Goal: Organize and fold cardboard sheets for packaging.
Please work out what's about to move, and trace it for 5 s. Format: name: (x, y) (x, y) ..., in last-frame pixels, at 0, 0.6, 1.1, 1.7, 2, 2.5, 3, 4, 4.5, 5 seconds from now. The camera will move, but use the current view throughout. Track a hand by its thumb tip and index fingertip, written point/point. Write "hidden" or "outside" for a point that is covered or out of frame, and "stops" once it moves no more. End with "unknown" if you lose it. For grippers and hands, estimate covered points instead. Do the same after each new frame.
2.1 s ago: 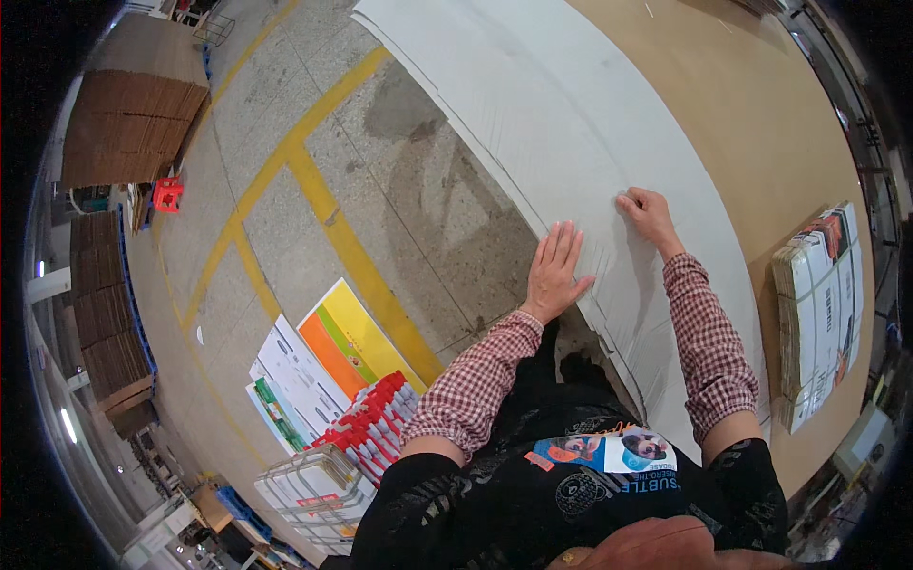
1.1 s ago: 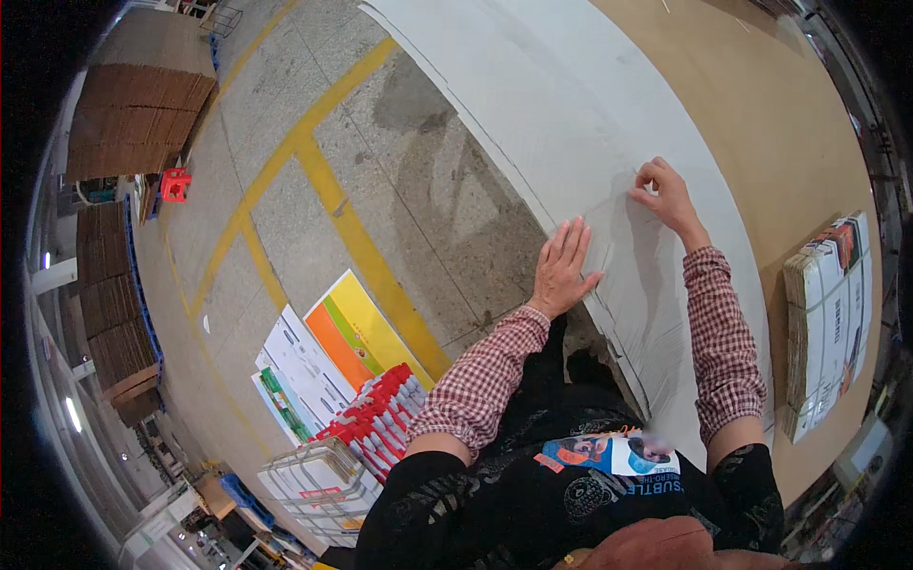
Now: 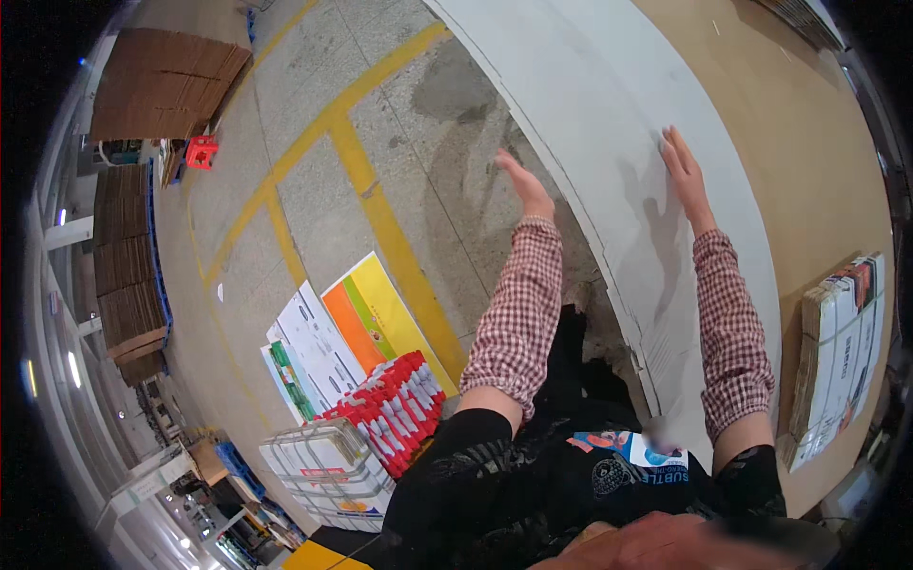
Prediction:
fanned stack of white cardboard sheets: (635, 185) (635, 185) (656, 217) (658, 219) (659, 222) (653, 223) (658, 226) (655, 229) stops
left hand: (490, 163)/(494, 158) (496, 186)/(474, 172) (629, 316)/(632, 274) unknown
right hand: (662, 148)/(665, 130) (680, 163)/(679, 140) (687, 240)/(689, 230) (685, 228)/(684, 237) (683, 229)/(686, 238) (679, 234)/(680, 244) (683, 237)/(686, 239) (677, 251)/(686, 262) (684, 255)/(694, 252) (686, 272)/(696, 284)

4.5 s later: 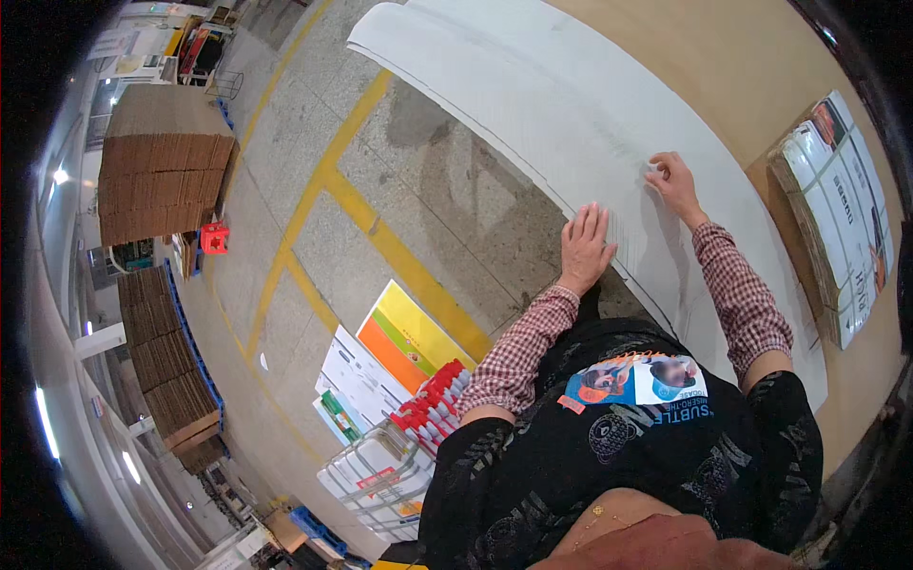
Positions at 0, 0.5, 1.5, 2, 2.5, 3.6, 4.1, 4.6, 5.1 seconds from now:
fanned stack of white cardboard sheets: (622, 162) (619, 168) (617, 161) (614, 139) (618, 148) (623, 165) stops
left hand: (614, 246)/(605, 210) (614, 243)/(601, 210) (614, 239)/(605, 204) (617, 241)/(611, 207) (623, 247)/(617, 210) (623, 247)/(618, 211) (625, 249)/(621, 213) (632, 256)/(629, 217) unknown
right hand: (648, 172)/(657, 167) (656, 187)/(672, 196) (654, 164)/(656, 166) (649, 176)/(653, 170) (653, 179)/(663, 185) (658, 178)/(663, 175) (655, 187)/(669, 194) (658, 184)/(666, 189) (672, 197)/(672, 191)

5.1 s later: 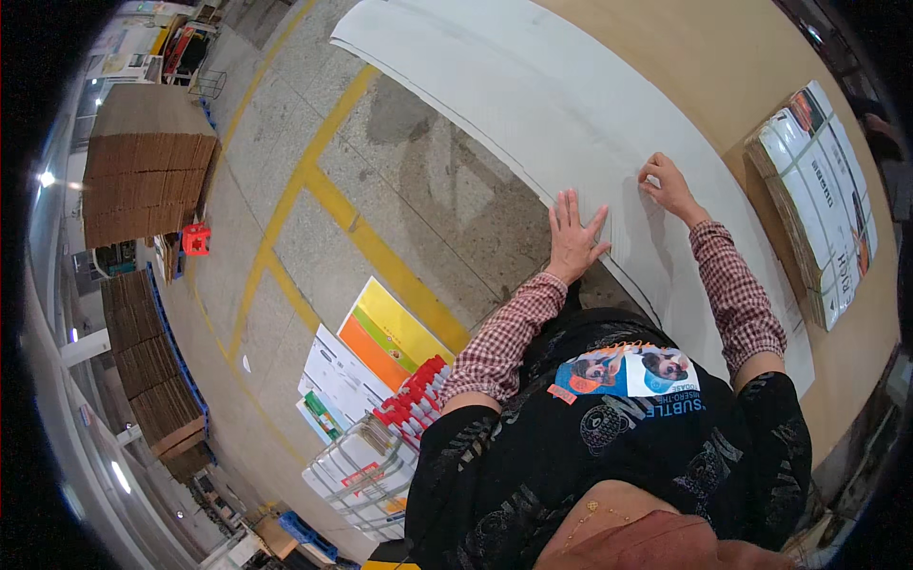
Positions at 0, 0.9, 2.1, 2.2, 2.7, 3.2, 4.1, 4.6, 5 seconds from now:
fanned stack of white cardboard sheets: (602, 154) (604, 166) (600, 151) (602, 153) (610, 151) (633, 176) (679, 235) (673, 225) (677, 236)
right hand: (646, 185)/(646, 178) (649, 188)/(660, 198) (636, 177)/(645, 179) (637, 182)/(650, 189) (650, 169)/(654, 172) (747, 322)/(749, 321) (732, 406)/(736, 407) stops

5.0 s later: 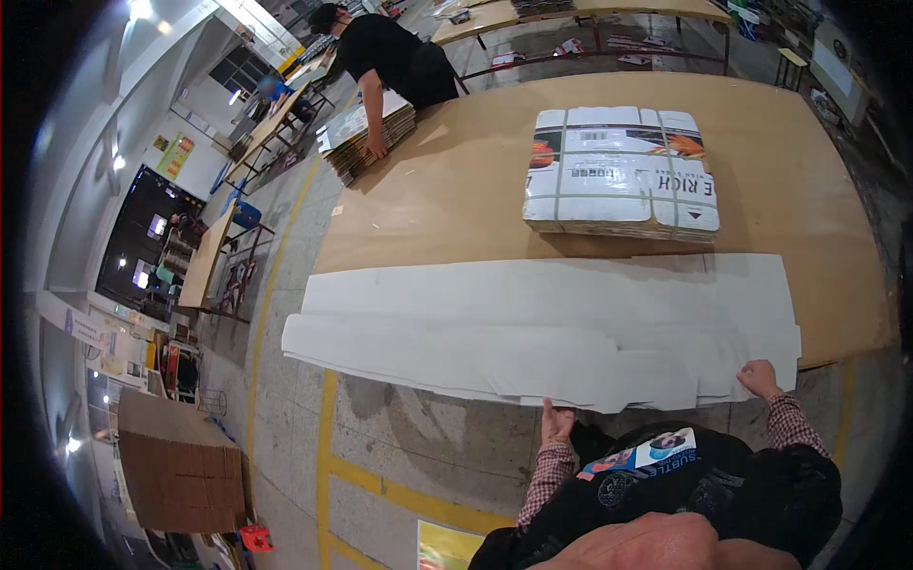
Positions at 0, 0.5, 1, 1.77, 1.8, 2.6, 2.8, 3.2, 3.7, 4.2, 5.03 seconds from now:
fanned stack of white cardboard sheets: (559, 331) (577, 336) (576, 332) (570, 329) (571, 334) (612, 333) (607, 329) (611, 327) (611, 329) (601, 335) (562, 323)
left hand: (540, 399)/(555, 383) (584, 383)/(575, 381) (579, 379)/(572, 373) (585, 376)/(582, 373) (583, 374)/(583, 372) (582, 379)/(573, 373) (577, 378)/(572, 376) (569, 378)/(566, 378) (572, 381)/(572, 386) (562, 379)/(569, 387) (565, 379)/(582, 394)
right hand: (741, 379)/(748, 377) (745, 379)/(749, 374) (747, 378)/(753, 373) (757, 384)/(764, 382) (757, 382)/(764, 381) (759, 382)/(768, 380) (760, 382)/(768, 380) (763, 381)/(771, 380) (765, 384)/(773, 383) (767, 382)/(775, 381) (776, 366)/(785, 364)

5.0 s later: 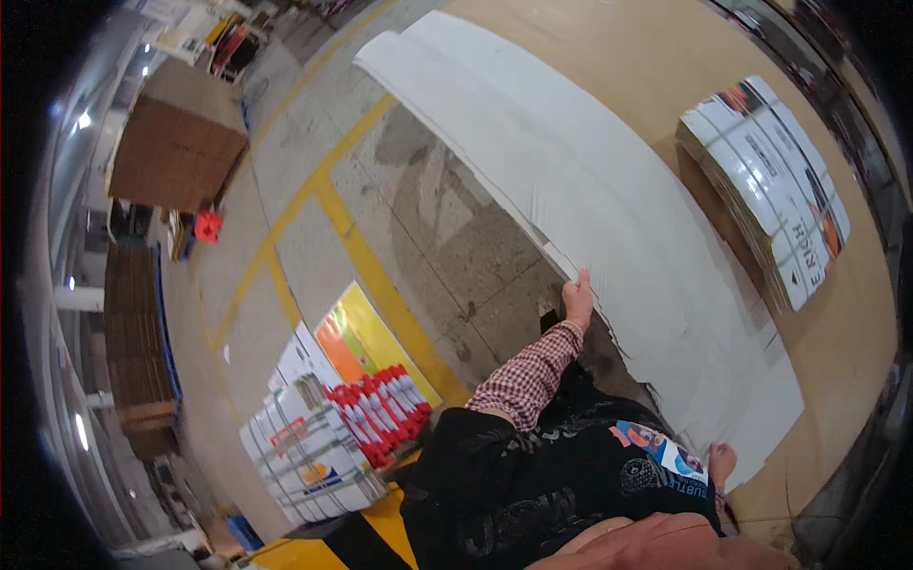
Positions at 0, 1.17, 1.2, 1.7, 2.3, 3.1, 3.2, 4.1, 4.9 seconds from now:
fanned stack of white cardboard sheets: (621, 221) (582, 194) (582, 194) (574, 188) (582, 183) (573, 175) stops
left hand: (583, 267)/(583, 293) (571, 261)/(562, 243) (577, 255)/(565, 232) (578, 262)/(563, 226) (579, 259)/(569, 227) (577, 264)/(559, 226) (576, 264)/(558, 226) (562, 253)/(552, 222) (574, 263)/(567, 227)
right hand: (713, 444)/(718, 451) (638, 220)/(635, 207) (629, 211)/(626, 198) (616, 202)/(623, 210) (617, 201)/(626, 213) (598, 187)/(596, 179) (596, 185)/(595, 177) (599, 188)/(610, 196) (599, 191)/(608, 198)

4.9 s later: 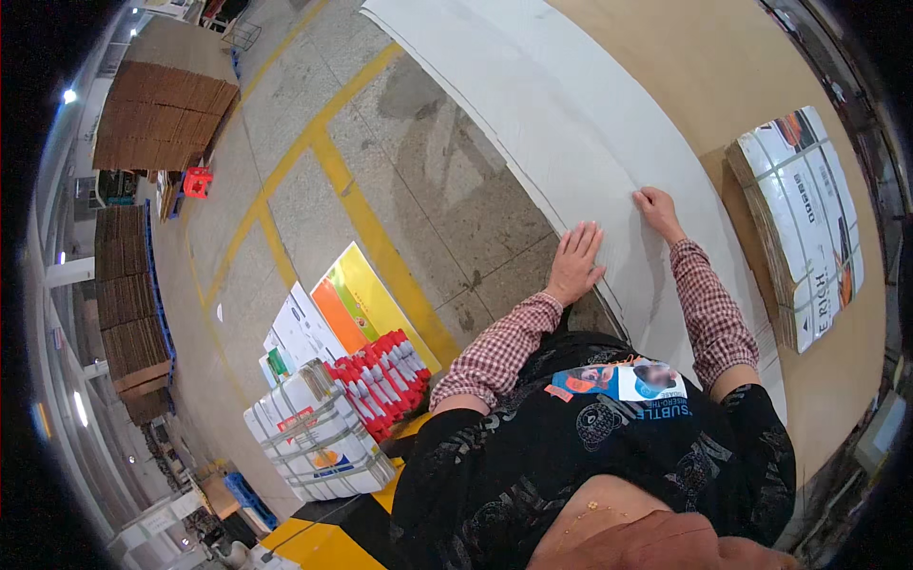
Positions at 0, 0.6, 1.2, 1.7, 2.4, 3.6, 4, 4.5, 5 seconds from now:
fanned stack of white cardboard sheets: (611, 171) (613, 174) (614, 175) (616, 175) (615, 175) (575, 118) (574, 113) (578, 110) (575, 118)
right hand: (635, 193)/(642, 201) (641, 199)/(649, 204) (651, 205)/(656, 202) (646, 211)/(653, 216) (647, 215)/(657, 224) (661, 206)/(669, 216) (662, 208)/(670, 208) (663, 210)/(676, 220) (669, 215)/(674, 214)

